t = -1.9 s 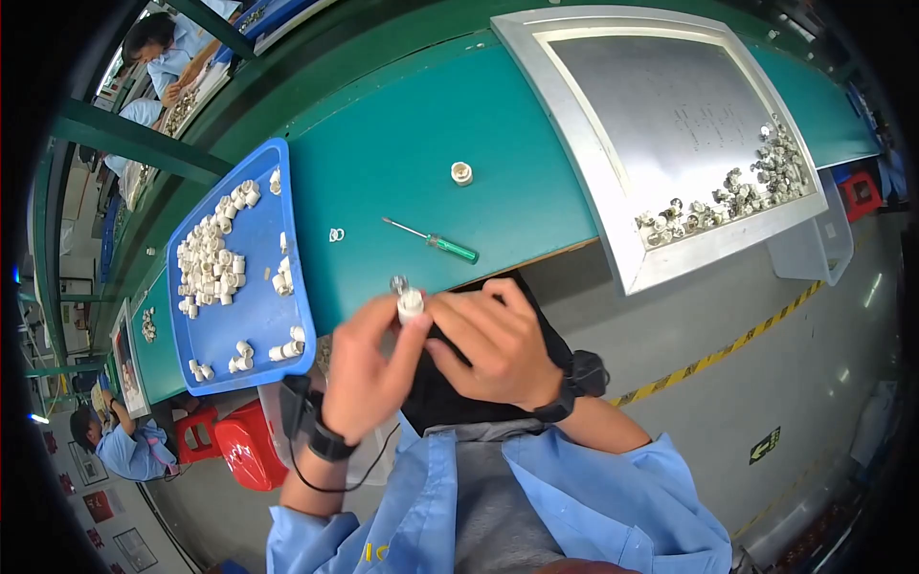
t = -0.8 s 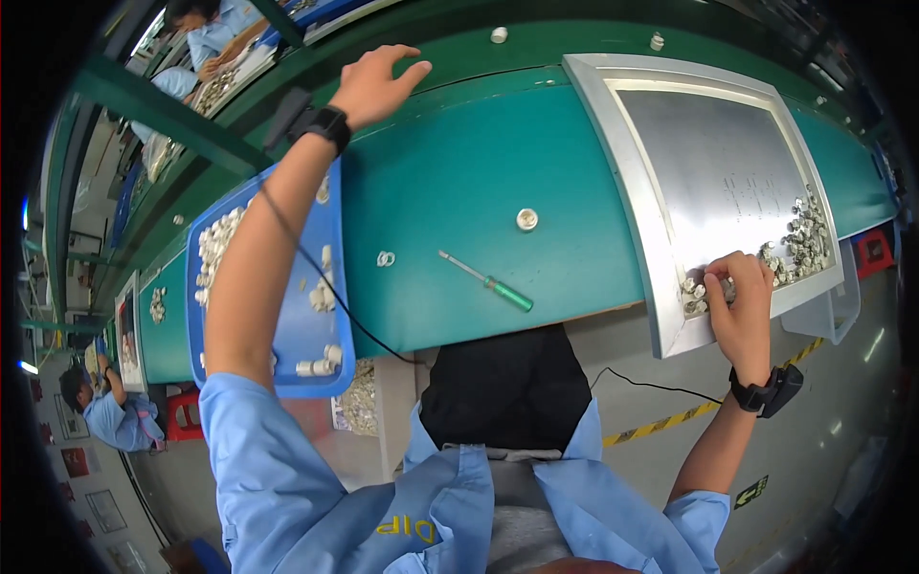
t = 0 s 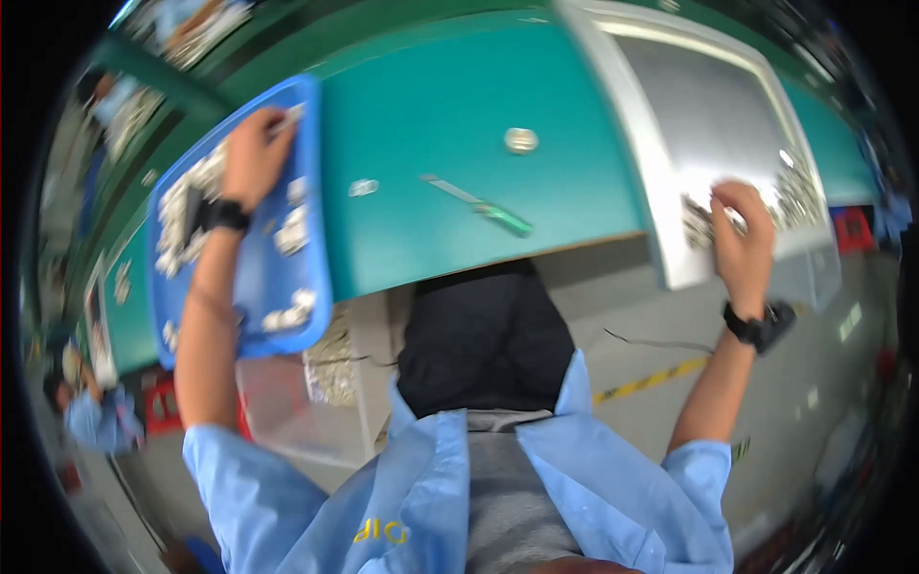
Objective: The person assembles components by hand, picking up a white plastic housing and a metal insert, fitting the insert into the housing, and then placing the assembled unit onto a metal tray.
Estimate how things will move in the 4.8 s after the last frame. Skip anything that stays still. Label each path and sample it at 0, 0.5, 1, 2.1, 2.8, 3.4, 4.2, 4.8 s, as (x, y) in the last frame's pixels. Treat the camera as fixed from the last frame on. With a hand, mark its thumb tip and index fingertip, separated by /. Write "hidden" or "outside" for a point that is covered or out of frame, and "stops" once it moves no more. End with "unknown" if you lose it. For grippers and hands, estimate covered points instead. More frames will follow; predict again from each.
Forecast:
white plastic housing: (274, 128) (332, 191) (499, 360) (501, 354) (507, 350) (502, 339) (438, 267) (402, 227)
metal insert: hidden (674, 258) (570, 356) (554, 332) (556, 324) (589, 321) (521, 291) (528, 285)
left hand: (291, 126)/(284, 117) (312, 223)/(347, 202) (561, 361)/(566, 332) (543, 338)/(547, 313) (541, 333)/(547, 300) (501, 355)/(524, 316) (416, 240)/(430, 216) (406, 244)/(399, 208)
right hand: (718, 202)/(718, 189) (679, 270)/(687, 252) (579, 356)/(585, 362) (569, 342)/(572, 313) (564, 333)/(568, 305) (593, 332)/(592, 302) (534, 296)/(531, 280) (539, 290)/(534, 273)

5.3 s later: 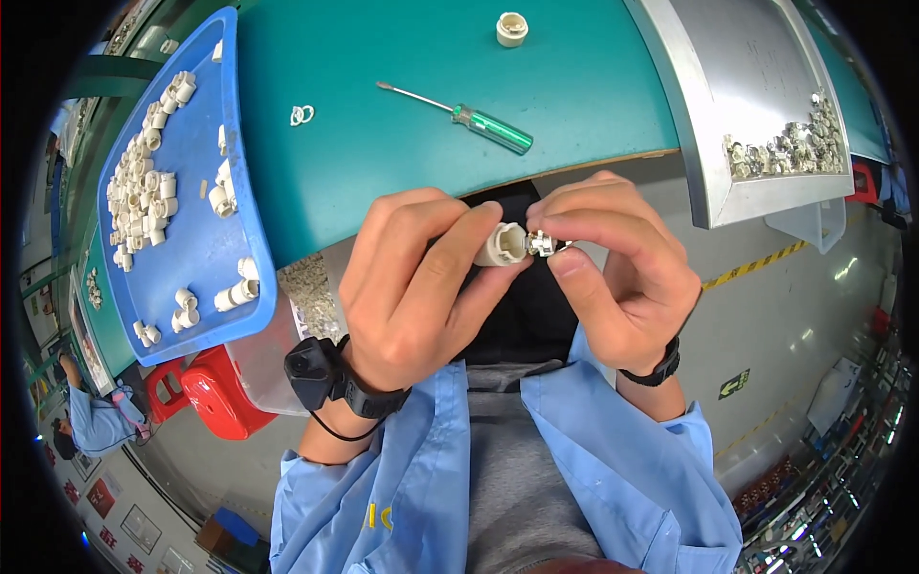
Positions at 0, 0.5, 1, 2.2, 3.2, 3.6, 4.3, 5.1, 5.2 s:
white plastic housing: (501, 245) (527, 267) (519, 279) (522, 311) (543, 311) (524, 294) (520, 291) (502, 296) (505, 303)
metal insert: (541, 244) (543, 265) (534, 271) (543, 306) (556, 304) (539, 284) hidden hidden hidden
left hand: (498, 256)/(492, 209) (497, 268)/(517, 226) (525, 284)/(521, 251) (536, 320)/(518, 295) (535, 307)/(521, 287) (523, 307)/(524, 270) (514, 300)/(520, 263) (509, 301)/(521, 272) (508, 310)/(520, 281)
right hand: (560, 252)/(552, 224) (562, 272)/(562, 244) (551, 284)/(539, 252) (533, 323)/(524, 261) (558, 321)/(556, 291) (547, 298)/(546, 271) (546, 296)/(544, 283) (513, 316)/(510, 300) (516, 316)/(513, 300)

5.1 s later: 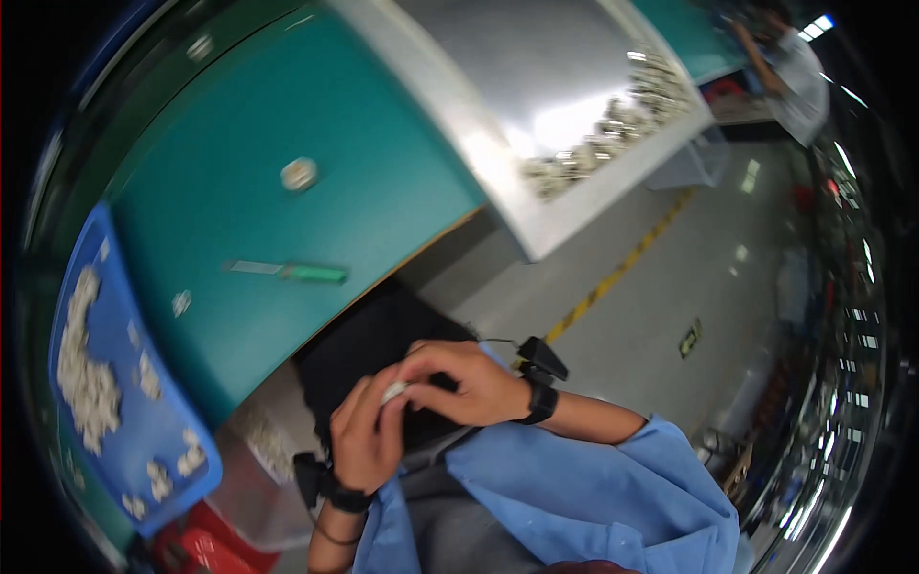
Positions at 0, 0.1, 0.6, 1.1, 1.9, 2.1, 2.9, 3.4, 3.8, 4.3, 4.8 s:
white plastic housing: (392, 392) (400, 395) (385, 398) (376, 407) (354, 378) (347, 370) (340, 354) (346, 353) (340, 341) (336, 341) (337, 368)
metal insert: hidden hidden (398, 389) (402, 396) (361, 367) (347, 353) (346, 337) (354, 344) (339, 326) (335, 329) (342, 354)
left hand: (399, 394)/(399, 367) (406, 400)/(406, 373) (387, 404)/(380, 372) (370, 415)/(379, 374) (344, 384)/(355, 352) (318, 372)/(339, 338) (318, 361)/(343, 337) (320, 362)/(342, 327) (316, 350)/(341, 320) (327, 352)/(350, 333) (345, 380)/(349, 360)
right hand: (409, 405)/(400, 392) (414, 402)/(405, 391) (400, 392)/(392, 381) (398, 409)/(383, 385) (370, 379)/(351, 356) (358, 366)/(332, 343) (345, 366)/(354, 339) (345, 370)/(358, 331) (354, 347)/(362, 326) (352, 346)/(352, 330) (376, 368)/(375, 356)

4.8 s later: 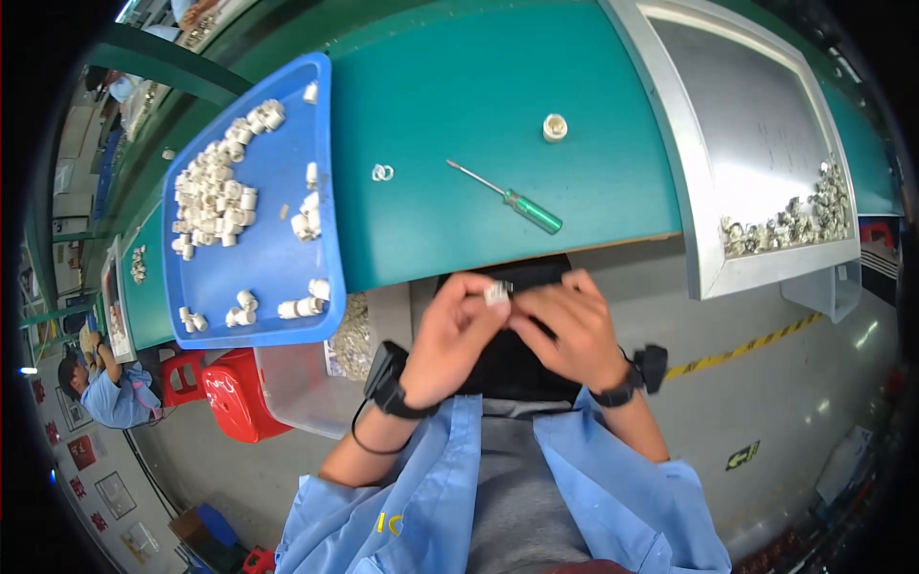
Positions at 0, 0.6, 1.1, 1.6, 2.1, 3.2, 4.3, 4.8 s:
white plastic housing: (495, 297) outside outside outside hidden hidden hidden hidden
metal insert: (501, 288) outside outside hidden hidden hidden hidden hidden
white plastic housing: (310, 93) (310, 93) (310, 93) (272, 95) (547, 336) hidden (547, 343) (551, 353)
metal insert: hidden hidden hidden (745, 189) (608, 332) (571, 372) (597, 343) (583, 358)
left hand: (498, 311)/(508, 296) outside (293, 105)/(286, 94) (274, 100)/(271, 78) (596, 356)/(608, 320) (554, 361)/(582, 373) (553, 358)/(566, 326) (551, 371)/(565, 330)
right hand: (524, 315)/(531, 304) (746, 221)/(753, 209) (738, 220)/(742, 216) (751, 201)/(753, 178) (605, 345)/(630, 323) (582, 385)/(559, 352) (598, 354)/(603, 333) (587, 364)/(589, 346)

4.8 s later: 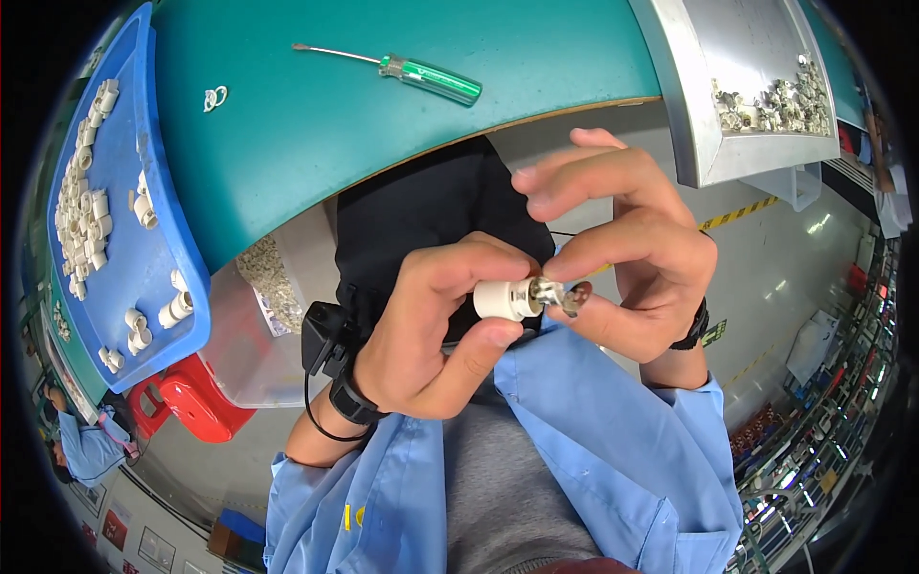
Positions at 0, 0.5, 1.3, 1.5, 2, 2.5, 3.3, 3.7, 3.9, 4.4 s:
white plastic housing: (501, 300) (508, 300) (528, 310) (530, 308) (533, 306) (522, 291) (484, 248) (416, 226) (403, 210) (413, 204)
metal insert: (551, 294) (552, 308) (563, 313) (564, 312) (571, 309) (556, 290) (494, 231) (414, 208) (401, 193) (410, 190)
left hand: (507, 324)/(517, 259) (485, 243)/(527, 276) (508, 258)/(532, 290) (511, 256)/(527, 289) (518, 263)/(518, 291) (502, 242)/(515, 276) (495, 253)/(525, 264) (400, 210)/(451, 215) (382, 204)/(437, 204) (394, 203)/(455, 195)
right hand: (558, 300)/(558, 276) (560, 312)/(562, 297) (561, 328)/(570, 296) (566, 329)/(578, 302) (567, 328)/(580, 301) (557, 312)/(553, 286) (490, 245)/(508, 216) (433, 234)/(435, 193) (418, 224)/(427, 171) (426, 224)/(426, 172)

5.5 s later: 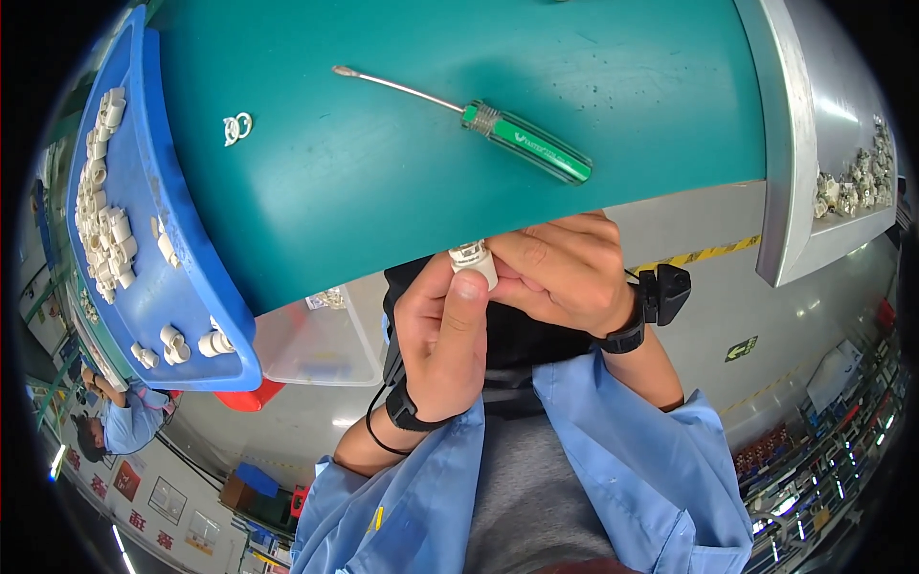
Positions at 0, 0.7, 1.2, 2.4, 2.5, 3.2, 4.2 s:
white plastic housing: (475, 268) (491, 309) (437, 264) (432, 261) (437, 268) hidden hidden
metal insert: (468, 250) (489, 288) (426, 248) (428, 248) (433, 251) hidden hidden
left hand: (463, 281)/(513, 256) (505, 356)/(522, 330) (460, 296)/(483, 274) (426, 289)/(452, 256) (427, 295)/(444, 263) unknown
right hand: (476, 276)/(487, 234) (510, 344)/(527, 323) (464, 289)/(453, 248) (456, 295)/(452, 252) (464, 297)/(461, 256) (830, 177)/(837, 151) (833, 174)/(840, 153)

